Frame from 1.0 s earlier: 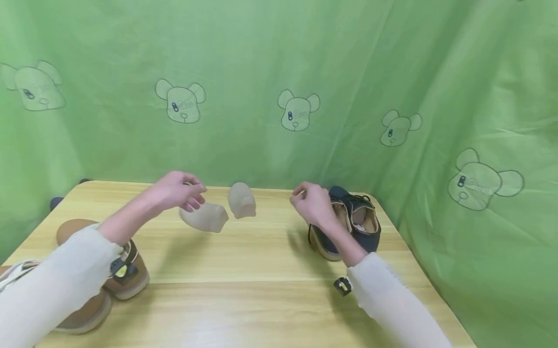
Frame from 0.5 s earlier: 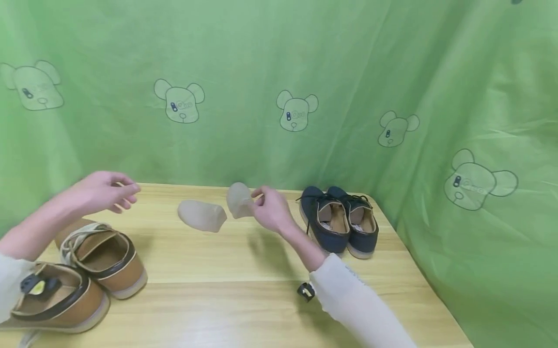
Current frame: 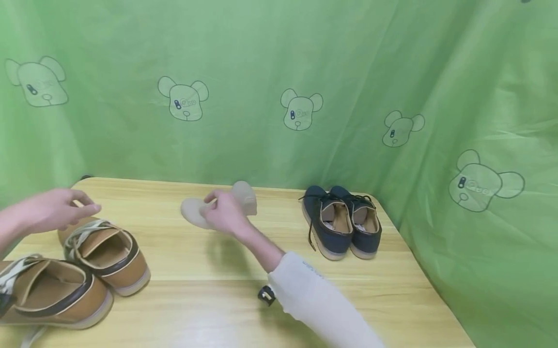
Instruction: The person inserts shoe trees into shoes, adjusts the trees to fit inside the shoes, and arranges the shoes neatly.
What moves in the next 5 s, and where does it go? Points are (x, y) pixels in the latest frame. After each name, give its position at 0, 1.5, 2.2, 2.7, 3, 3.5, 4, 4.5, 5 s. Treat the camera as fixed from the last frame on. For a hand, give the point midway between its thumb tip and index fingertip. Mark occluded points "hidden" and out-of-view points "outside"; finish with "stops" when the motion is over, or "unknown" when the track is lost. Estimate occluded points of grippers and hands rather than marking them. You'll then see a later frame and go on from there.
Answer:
brown leather shoe with white laces: (106, 254) (117, 254) (131, 246) stops
brown leather shoe with white laces: (51, 294) (51, 294) (51, 294) (51, 294) (51, 294) (51, 294) (63, 290) (63, 296) (59, 291)
right hand: (218, 205) (154, 242) (166, 238) stops

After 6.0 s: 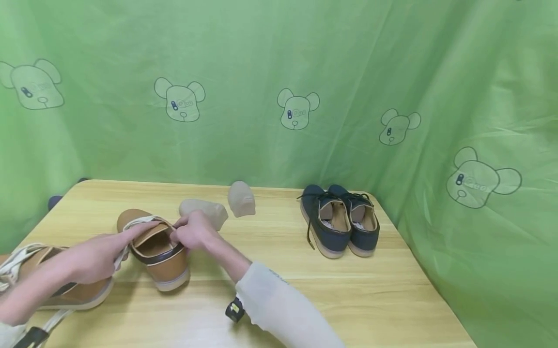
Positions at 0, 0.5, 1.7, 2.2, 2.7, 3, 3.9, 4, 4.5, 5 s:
brown leather shoe with white laces: (155, 248) (155, 251) (156, 251) (158, 251) (159, 253) (160, 254) (166, 252) (167, 250) (174, 239) (191, 232)
left hand: (155, 239) (144, 243) (160, 254) (168, 253) (173, 250) (173, 251) (170, 241) (169, 239) (174, 229) (188, 217)
right hand: (187, 235) (186, 238) (188, 241) (189, 241) (191, 239) (191, 241) (198, 233) (199, 232) (210, 222) (225, 218)

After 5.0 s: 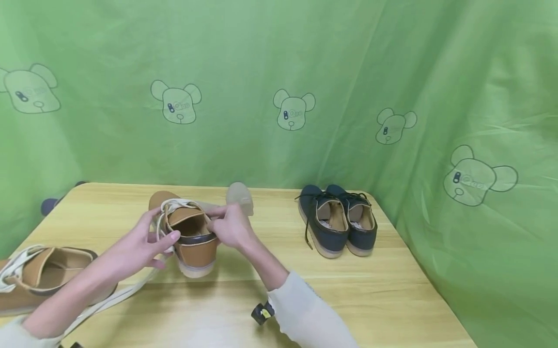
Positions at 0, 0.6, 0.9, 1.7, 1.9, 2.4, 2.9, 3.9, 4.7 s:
brown leather shoe with white laces: (187, 233) (201, 224) (214, 218) (244, 225) (248, 237) (248, 254) (245, 260) stops
left hand: (184, 219) (200, 208) (214, 204) (241, 217) (244, 227) (246, 242) (244, 248) (245, 252) (255, 235)
right hand: (222, 219) (235, 214) (246, 211) (274, 217) (277, 224) (278, 238) (272, 242) (266, 241) (267, 240)

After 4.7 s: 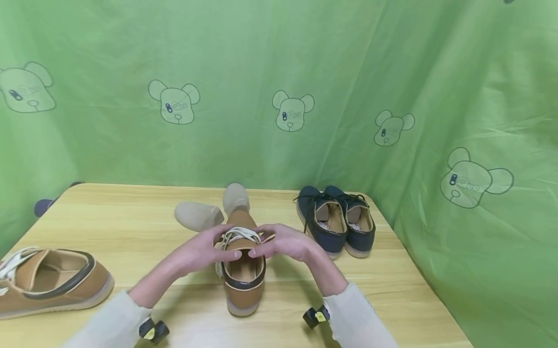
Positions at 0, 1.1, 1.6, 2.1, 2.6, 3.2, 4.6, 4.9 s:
left hand: (253, 236) (248, 237) (247, 237) (248, 255) (252, 258) (257, 260) (252, 260) unknown
right hand: (265, 241) (263, 241) (260, 242) (261, 243) (261, 243) (260, 244) (256, 185) (256, 191)

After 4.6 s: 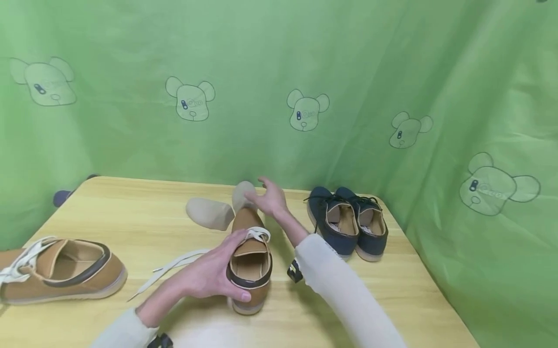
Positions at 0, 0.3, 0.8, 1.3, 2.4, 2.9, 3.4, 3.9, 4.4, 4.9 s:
beige shoe tree: (243, 194) (244, 194) (245, 194) (247, 194) (258, 203) (260, 203) (267, 200) (270, 208) (273, 243) (272, 259)
right hand: (267, 184) (267, 190) (264, 195) (268, 195) (282, 206) (285, 205) (292, 199) (303, 200) (306, 225) (300, 240)

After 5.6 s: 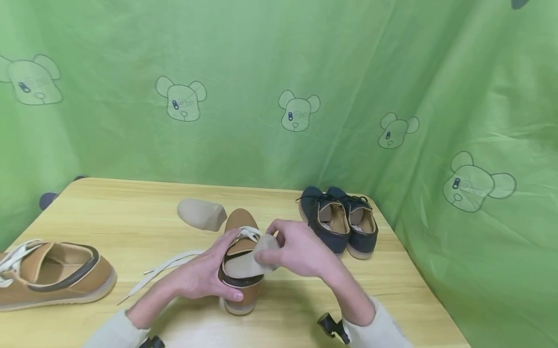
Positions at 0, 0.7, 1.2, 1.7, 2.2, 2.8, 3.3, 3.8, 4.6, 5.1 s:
beige shoe tree: (251, 260) (245, 259) (243, 259) (242, 261) (241, 259) (241, 256) stops
left hand: (257, 258) (256, 257) (257, 257) (257, 258) (257, 258) (257, 257) (256, 257) (257, 257) (244, 240) (248, 258)
right hand: (275, 247) (264, 249) (260, 252) (268, 243) (261, 244) (262, 241) (263, 239) (267, 240) (263, 241) (269, 247)

